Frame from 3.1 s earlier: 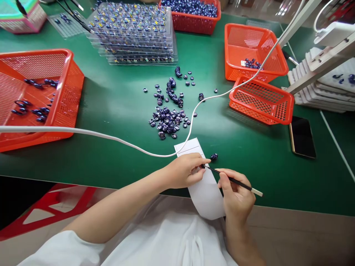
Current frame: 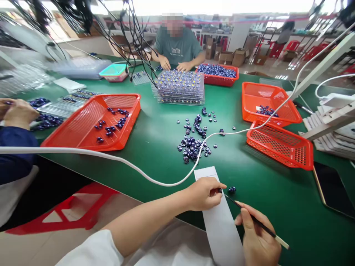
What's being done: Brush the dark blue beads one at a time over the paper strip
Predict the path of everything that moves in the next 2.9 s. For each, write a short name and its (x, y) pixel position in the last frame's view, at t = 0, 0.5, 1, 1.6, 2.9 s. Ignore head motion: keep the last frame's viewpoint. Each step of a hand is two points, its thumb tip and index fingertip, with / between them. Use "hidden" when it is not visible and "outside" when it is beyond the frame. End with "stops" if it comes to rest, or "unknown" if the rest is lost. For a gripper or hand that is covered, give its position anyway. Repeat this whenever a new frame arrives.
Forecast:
thin black brush with pale end: (257, 221) (269, 226) (272, 226) (263, 226) (234, 210)
dark blue bead: (218, 191) hidden hidden hidden (196, 202)
left hand: (218, 193)/(226, 188) (218, 183)/(223, 171) (230, 192)/(233, 188) (206, 195)/(208, 195) (196, 207)/(207, 209)
right hand: (243, 209)/(241, 204) (261, 216)/(261, 213) (264, 217)/(264, 216) (247, 214)/(244, 209) (223, 206)/(225, 208)

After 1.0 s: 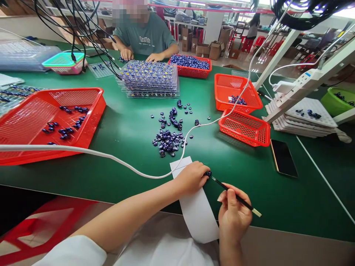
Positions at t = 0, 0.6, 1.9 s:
thin black brush with pale end: (237, 197) (230, 198) (207, 191)
left hand: (206, 177)/(209, 172) (180, 183)/(183, 183) (173, 196)/(184, 196)
right hand: (231, 191)/(231, 190) (217, 191)/(216, 188) (197, 189)/(200, 191)

